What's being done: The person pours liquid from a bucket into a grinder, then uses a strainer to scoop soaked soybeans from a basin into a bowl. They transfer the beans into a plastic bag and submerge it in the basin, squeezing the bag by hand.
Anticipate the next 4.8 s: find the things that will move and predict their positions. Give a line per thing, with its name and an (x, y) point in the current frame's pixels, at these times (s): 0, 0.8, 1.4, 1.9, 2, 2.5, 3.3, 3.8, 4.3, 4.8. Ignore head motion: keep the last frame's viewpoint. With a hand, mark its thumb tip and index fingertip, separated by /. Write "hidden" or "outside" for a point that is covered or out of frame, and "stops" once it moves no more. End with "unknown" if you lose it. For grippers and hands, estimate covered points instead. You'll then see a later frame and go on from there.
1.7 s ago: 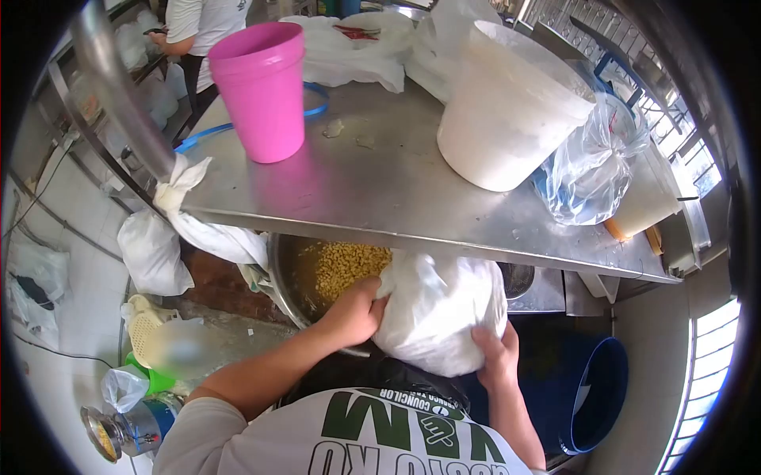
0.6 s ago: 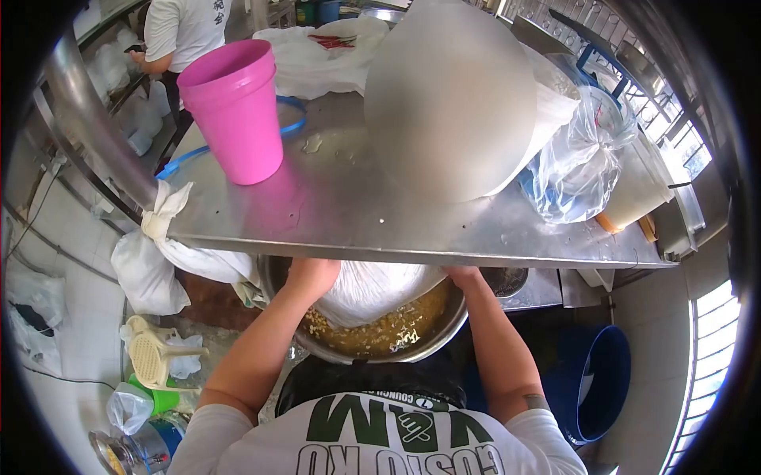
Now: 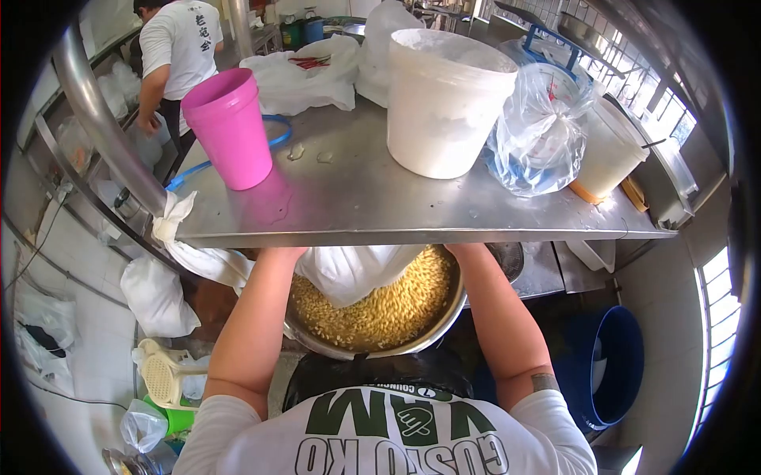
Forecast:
white plastic bag: (354, 271) (352, 271) (362, 273) (348, 274) (348, 276) (338, 276) (354, 269) (346, 257) (371, 255) (377, 266)
left hand: (303, 181)/(312, 176) (297, 204)/(292, 191) (312, 225)/(303, 210) (307, 226)/(299, 209) (314, 243)/(305, 220) (302, 231)/(298, 213) (344, 194)/(356, 188) (318, 213)/(319, 204) (349, 208)/(355, 198) (347, 250)/(349, 237)
right hand: (437, 189)/(436, 170) (432, 203)/(432, 191) (421, 228)/(423, 214) (398, 234)/(402, 213) (395, 235)/(398, 212) (395, 238)/(403, 210) (377, 240)/(383, 207) (394, 219)/(401, 205) (388, 242)/(396, 216) (403, 235)/(405, 215)

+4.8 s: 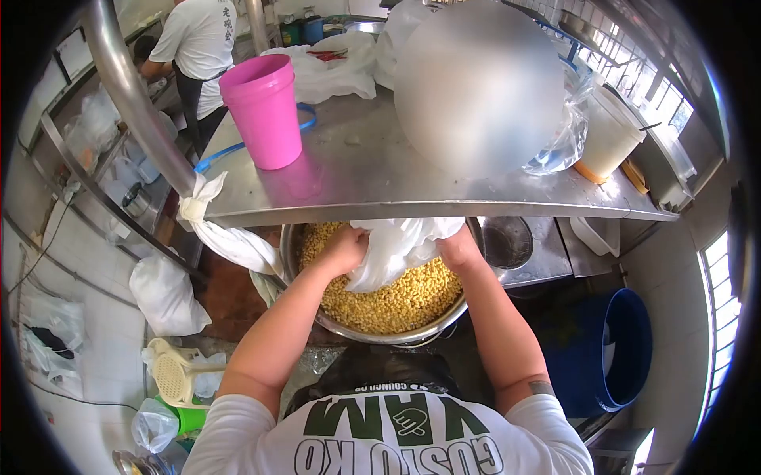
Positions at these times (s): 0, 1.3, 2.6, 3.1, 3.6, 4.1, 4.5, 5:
white plastic bag: (398, 247) (421, 239) (392, 232) (409, 231) (404, 243) (407, 230) (401, 231) (388, 228)
left hand: (369, 234)/(369, 222) (364, 226)/(365, 214) (355, 197)/(355, 187) (355, 190)/(357, 180) (379, 245)/(379, 230) (368, 190)/(364, 182) (349, 204)/(345, 191) (337, 199)/(336, 187)
right hand: (425, 215)/(424, 197) (471, 207)/(465, 194) (444, 196)/(450, 177) (441, 205)/(444, 188) (458, 192)/(438, 180) (428, 209)/(434, 190) (447, 190)/(448, 176) (439, 190)/(446, 180)

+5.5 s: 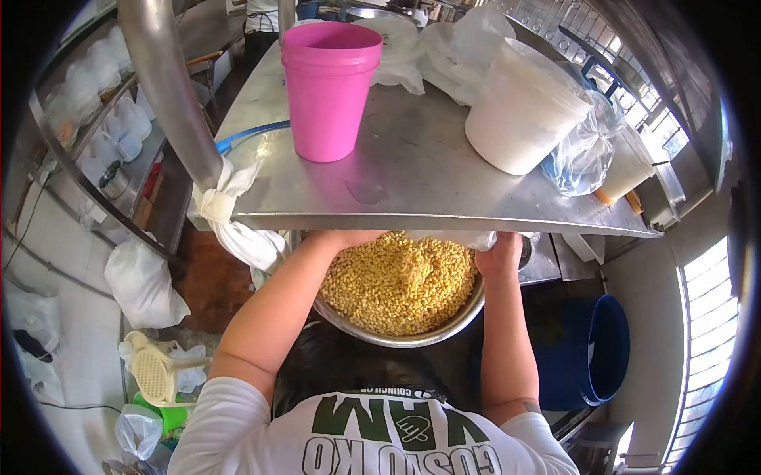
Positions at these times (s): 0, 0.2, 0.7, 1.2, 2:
white plastic bag: (461, 239) (457, 251) (467, 252) (461, 273) (289, 340)
left hand: (405, 216)/(401, 204) (421, 241)/(418, 220) (417, 234)/(418, 219) (429, 265)/(436, 241) (279, 356)/(270, 329)
right hand: (499, 207)/(490, 197) (492, 224)/(481, 207) (494, 242)/(509, 226) (464, 290)/(473, 268) (307, 354)/(284, 343)

